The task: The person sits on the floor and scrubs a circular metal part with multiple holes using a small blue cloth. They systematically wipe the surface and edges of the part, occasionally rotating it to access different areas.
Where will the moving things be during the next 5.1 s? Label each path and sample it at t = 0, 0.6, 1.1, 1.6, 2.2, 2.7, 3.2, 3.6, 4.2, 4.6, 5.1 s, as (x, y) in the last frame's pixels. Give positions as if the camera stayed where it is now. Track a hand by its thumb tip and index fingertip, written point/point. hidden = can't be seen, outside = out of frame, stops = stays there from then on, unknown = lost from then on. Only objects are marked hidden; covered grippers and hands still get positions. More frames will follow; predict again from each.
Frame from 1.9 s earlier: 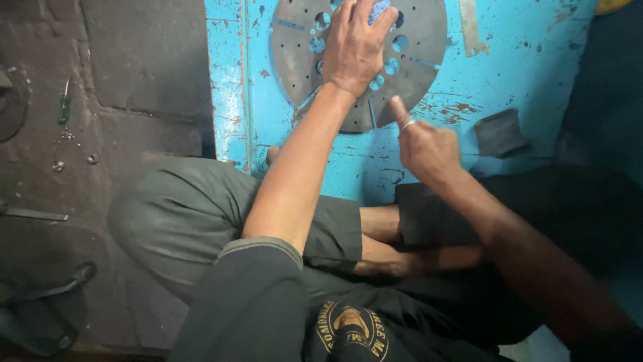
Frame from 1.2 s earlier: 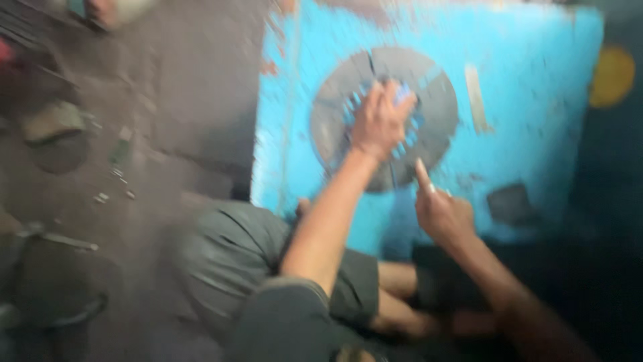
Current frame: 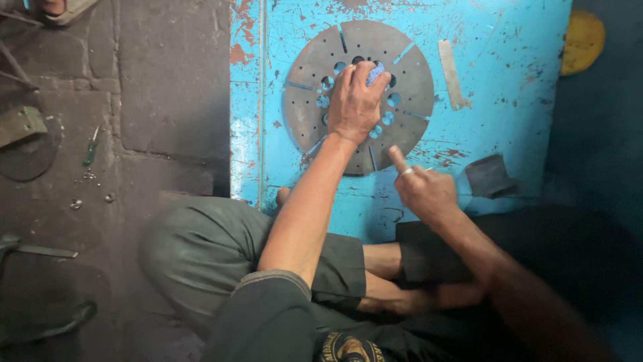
round perforated metal disc: (358, 97) (365, 100) (375, 108) (371, 116) (354, 97) (354, 94) (354, 95) (365, 148) (369, 141) (366, 131) (358, 117)
small blue cloth: (375, 73) (380, 75) (373, 91) (365, 107) (360, 83) (359, 78) (360, 80) (365, 125) hidden hidden hidden
thin green-handled scraper blade: hidden (436, 154) (494, 181) (441, 185) (415, 165) (396, 151) (399, 158) (444, 205) (462, 215) (461, 199) (462, 177)
left hand: (377, 92)/(388, 79) (382, 95)/(391, 76) (432, 205)/(465, 188) (377, 108)/(366, 92) (375, 96)/(370, 81) (374, 91)/(369, 77) (371, 93)/(369, 79) (387, 149)/(376, 124) (399, 200)/(393, 158) (399, 186)/(400, 152) (385, 160)/(384, 142)
right hand: (404, 176)/(396, 149) (435, 162)/(436, 136) (498, 165)/(499, 137) (441, 179)/(439, 153) (392, 164)/(392, 142) (395, 158)/(395, 137) (398, 161)/(398, 141) (438, 207)/(437, 186) (454, 209)/(453, 187) (453, 199)/(453, 176) (447, 160)/(444, 139)

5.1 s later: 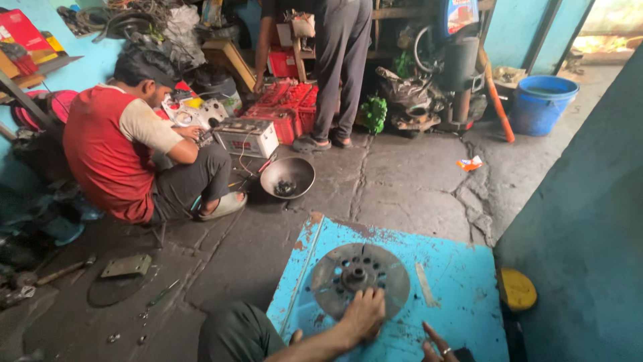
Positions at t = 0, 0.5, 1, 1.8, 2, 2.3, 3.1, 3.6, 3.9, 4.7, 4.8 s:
round perforated metal disc: (359, 281) (380, 274) (381, 299) (375, 287) (374, 292) (372, 297) (379, 299) stops
small blue cloth: hidden hidden hidden (370, 272) (366, 274) (349, 267) (349, 270) stops
thin green-handled scraper blade: (434, 348) (439, 332) (412, 349) (388, 321) (388, 319) (387, 320) (392, 315) (394, 330) (394, 328) (398, 317) (399, 320)
left hand: (375, 319)/(375, 305) (345, 254)/(351, 253) (344, 283)/(335, 290) (384, 279)/(376, 262) (383, 281)/(381, 264) (349, 259)/(345, 260) (362, 273)/(343, 272) (365, 272)/(346, 268) stops
right hand: (420, 328)/(418, 315) (431, 330)/(435, 314) (406, 350)/(408, 330) (388, 325)/(388, 308) (389, 324)/(388, 307) (389, 324)/(387, 306) (392, 321)/(389, 306) (396, 323)/(394, 309) (397, 322)/(394, 308) (400, 316)/(396, 302) (400, 315)/(397, 302)

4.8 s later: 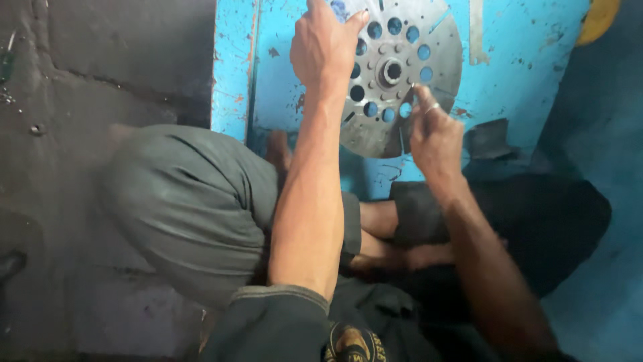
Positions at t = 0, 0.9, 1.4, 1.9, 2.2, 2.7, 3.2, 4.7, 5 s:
thin green-handled scraper blade: (416, 107) (431, 91) (432, 88) (437, 82) (446, 76) (457, 83) (459, 94) (440, 139) (431, 145)
left hand: (364, 9)/outside (365, 15)/(327, 10) (364, 15)/(328, 9) (363, 15)/(328, 8) (364, 15)/(328, 6) (363, 20)/(322, 14) (361, 20)/(320, 14) (363, 14)/(329, 11) (364, 16)/(327, 10)
right hand: (420, 98)/(418, 77) (427, 88)/(425, 67) (430, 84)/(427, 67) (435, 80)/(430, 63) (437, 81)/(431, 63) (450, 90)/(447, 78) (453, 94)/(447, 86) (430, 147)/(429, 123) (428, 145)/(428, 123)

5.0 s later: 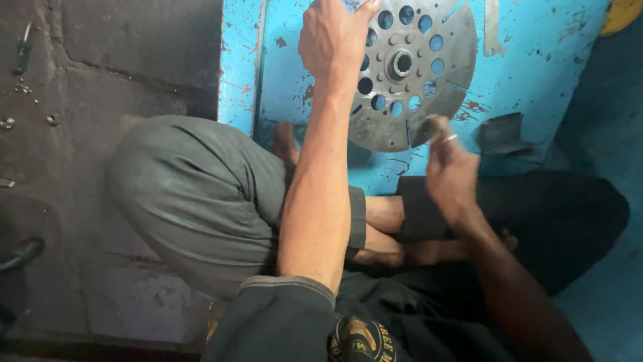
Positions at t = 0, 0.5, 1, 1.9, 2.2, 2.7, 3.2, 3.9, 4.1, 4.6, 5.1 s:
thin green-handled scraper blade: (437, 141) (414, 152) (383, 161) (382, 147) (378, 147) (377, 144) (372, 148) (375, 159) (375, 142) (383, 135) (405, 153)
left hand: (372, 8)/(335, 2) (372, 8)/(334, 1) (375, 8)/(340, 1) (380, 8)/(344, 6) (378, 11)/(342, 8) (379, 11)/(344, 10) (374, 6)/(345, 9) (377, 2)/outside (371, 4)/(345, 5) (373, 13)/(347, 17) (371, 6)/(333, 8)
right hand: (434, 141)/(435, 119) (417, 147)/(416, 126) (383, 161)/(381, 138) (379, 155)/(377, 134) (378, 155)/(375, 134) (376, 154)/(373, 131) (374, 161)/(369, 142) (375, 152)/(373, 129) (378, 148)/(374, 126) (383, 150)/(379, 128) (403, 150)/(403, 124)

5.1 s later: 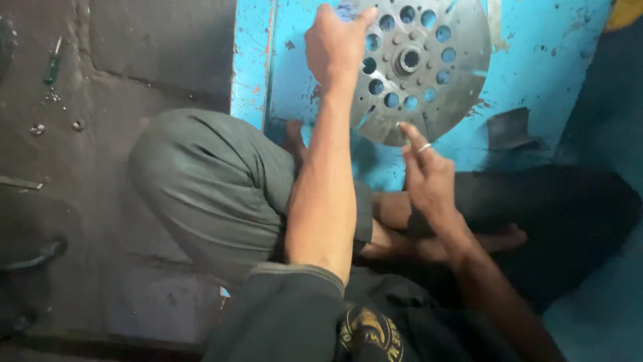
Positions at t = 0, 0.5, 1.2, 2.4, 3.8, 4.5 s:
round perforated metal disc: (408, 60) (344, 9) (345, 11) (351, 10) (350, 1) (346, 11)
small blue cloth: (346, 12) (270, 40) (270, 31) (276, 30) (274, 22) (272, 31)
thin green-handled scraper blade: (409, 149) (408, 107) (397, 88) hidden hidden hidden
left hand: (372, 12)/(338, 16) (283, 16)/(271, 39) (287, 6)/(273, 38) stops
right hand: (406, 146)/(406, 122) (410, 120)/(415, 86) (394, 101)/(393, 73) (390, 107)/(393, 71) (392, 114)/(394, 78) (394, 115)/(398, 79)

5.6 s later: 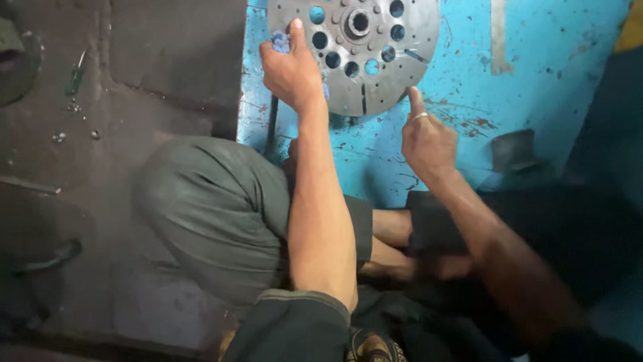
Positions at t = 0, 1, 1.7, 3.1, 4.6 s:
small blue cloth: (280, 42) (282, 26) (281, 31) (281, 31) (282, 39)
right hand: (405, 128)/(406, 93) (411, 126)/(407, 93) (411, 123)/(410, 85) (407, 120)/(407, 81) (395, 125)/(393, 87)

